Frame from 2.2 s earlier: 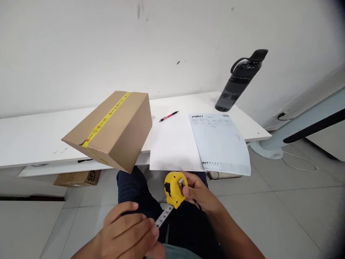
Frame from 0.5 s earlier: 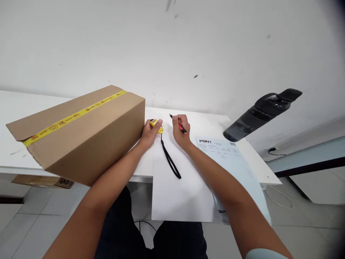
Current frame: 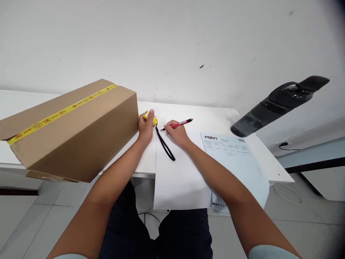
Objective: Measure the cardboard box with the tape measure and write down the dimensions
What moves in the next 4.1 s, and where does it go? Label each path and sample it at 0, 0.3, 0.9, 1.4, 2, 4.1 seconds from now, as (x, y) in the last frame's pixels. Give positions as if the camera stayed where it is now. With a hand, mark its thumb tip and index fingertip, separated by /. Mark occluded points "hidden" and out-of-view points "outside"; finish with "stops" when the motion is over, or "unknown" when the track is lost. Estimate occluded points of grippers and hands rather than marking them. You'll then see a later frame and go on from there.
red and black pen: (177, 124) (174, 126) (174, 127) (174, 126) (175, 126) (168, 128)
right hand: (164, 126)/(166, 129) (161, 129)/(163, 132) (162, 130)/(163, 133) (162, 130)/(164, 133) (163, 130)/(165, 133) (175, 125)/(171, 123)

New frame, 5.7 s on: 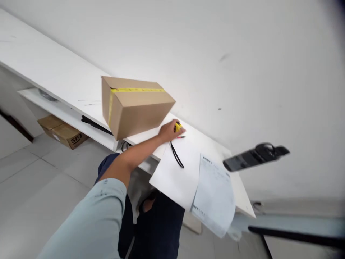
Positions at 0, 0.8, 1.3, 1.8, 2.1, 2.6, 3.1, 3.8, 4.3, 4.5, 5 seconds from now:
yellow tape measure: (177, 127) (130, 163) (123, 164) (174, 98) (186, 83) (182, 85) (208, 87) (163, 101) (174, 108) (191, 124) (187, 131)
left hand: (193, 129)/(185, 124) (137, 186)/(142, 163) (121, 193)/(128, 186) (44, 129)/(13, 107) (78, 107)/(90, 103) (119, 109)/(128, 96) (97, 53)/(99, 51) (143, 78)/(134, 83) (134, 83)/(136, 82) (135, 83)/(137, 82) (147, 85)/(139, 84)

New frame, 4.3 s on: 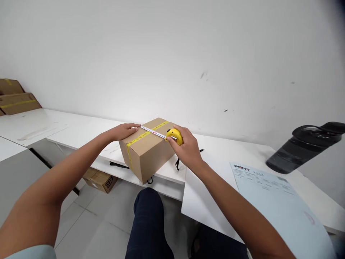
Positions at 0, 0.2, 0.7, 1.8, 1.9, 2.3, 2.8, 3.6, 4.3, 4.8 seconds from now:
yellow tape measure: (174, 136) (194, 145) (194, 151) (174, 225) (163, 227) (146, 241) (152, 250) (200, 194) (196, 154) (225, 150)
cardboard box with yellow tape: (148, 149) (148, 149) (148, 149) (148, 149) (148, 149) (151, 141) (147, 144) (154, 148) stops
left hand: (138, 129)/(139, 126) (138, 129)/(139, 125) (147, 127)/(141, 127) (175, 225)/(175, 202) (169, 175)/(170, 154) (153, 142)/(149, 130) (142, 134)/(138, 141) (143, 186)/(149, 187) (129, 163)/(135, 150) (124, 160)/(125, 158)
right hand: (169, 138)/(171, 128) (187, 145)/(189, 135) (193, 152)/(195, 141) (178, 219)/(169, 202) (166, 226)/(161, 201) (142, 255)/(142, 215) (152, 250)/(151, 217) (201, 199)/(200, 175) (194, 157)/(193, 145) (224, 156)/(225, 138)

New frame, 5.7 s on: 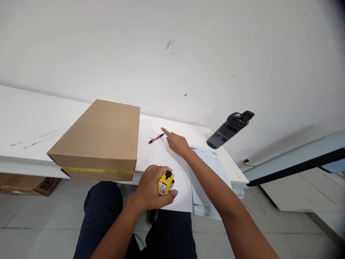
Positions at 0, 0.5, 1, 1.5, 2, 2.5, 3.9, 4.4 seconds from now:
yellow tape measure: (166, 183) (161, 173) (161, 174) (161, 173) (162, 173) (163, 173) (158, 171) (160, 243)
red and black pen: (156, 138) (164, 138) (163, 135) (164, 135) (165, 135) (165, 135) (155, 141) (155, 147)
left hand: (175, 190)/(173, 173) (166, 180)/(160, 161) (166, 179)/(163, 163) (167, 179)/(163, 163) (166, 180)/(163, 162) (168, 180)/(163, 163) (163, 175)/(160, 163) (176, 253)/(177, 225)
right hand: (168, 138)/(163, 130) (155, 132)/(153, 136) (152, 133)/(156, 141) (153, 133)/(156, 140) (154, 133)/(155, 140) (155, 133)/(157, 140) (160, 140)/(159, 130) outside/(153, 209)

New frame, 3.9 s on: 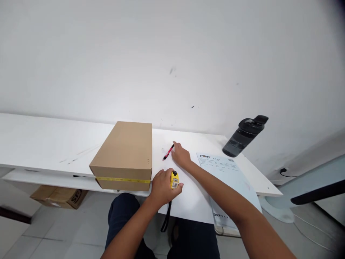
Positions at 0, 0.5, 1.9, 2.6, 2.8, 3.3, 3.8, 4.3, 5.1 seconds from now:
yellow tape measure: (174, 180) (179, 240) (164, 156) (137, 159) (140, 154) (150, 139) (150, 118) (149, 116) (181, 191)
left hand: (179, 184)/(175, 172) (196, 255)/(190, 220) (95, 168)/(97, 158) (147, 176)/(144, 177) (149, 170)/(147, 169) (145, 169)/(145, 169) (148, 173)/(147, 169) (139, 170)/(146, 169) outside
right hand: (173, 150)/(172, 141) outside/(170, 211) (163, 162)/(165, 144) (152, 133)/(145, 133) (136, 146)/(137, 134) (143, 147)/(145, 123) (149, 121)/(149, 113) (148, 121)/(148, 112) (177, 184)/(182, 186)

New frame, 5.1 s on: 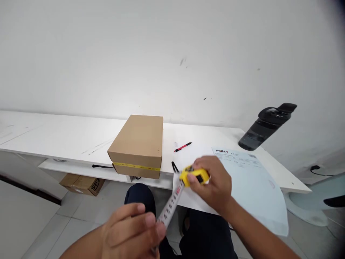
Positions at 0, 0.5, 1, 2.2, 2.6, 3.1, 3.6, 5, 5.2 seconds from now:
yellow tape measure: (194, 176) (191, 247) (170, 240) (146, 165) (166, 127) (157, 130) (180, 186) (166, 135) (165, 134)
cardboard box with yellow tape: (138, 145) (138, 145) (138, 140) (125, 142) stops
red and black pen: (183, 147) (183, 147) (183, 147) (183, 147) (183, 147) (183, 147) (183, 147) hidden (188, 140)
left hand: (148, 235)/(155, 237) outside (138, 150)/(137, 129) (116, 176)/(119, 172) (79, 153)/(82, 145) (107, 152)/(108, 142) (124, 204)/(131, 209) (172, 138)/(165, 133) (172, 137)/(165, 132)
right hand: (190, 170)/(195, 172) (193, 215)/(189, 237) (176, 208)/(169, 235) (149, 167)/(139, 153) (168, 128)/(161, 119) (158, 131)/(150, 122) (182, 191)/(171, 170) unknown

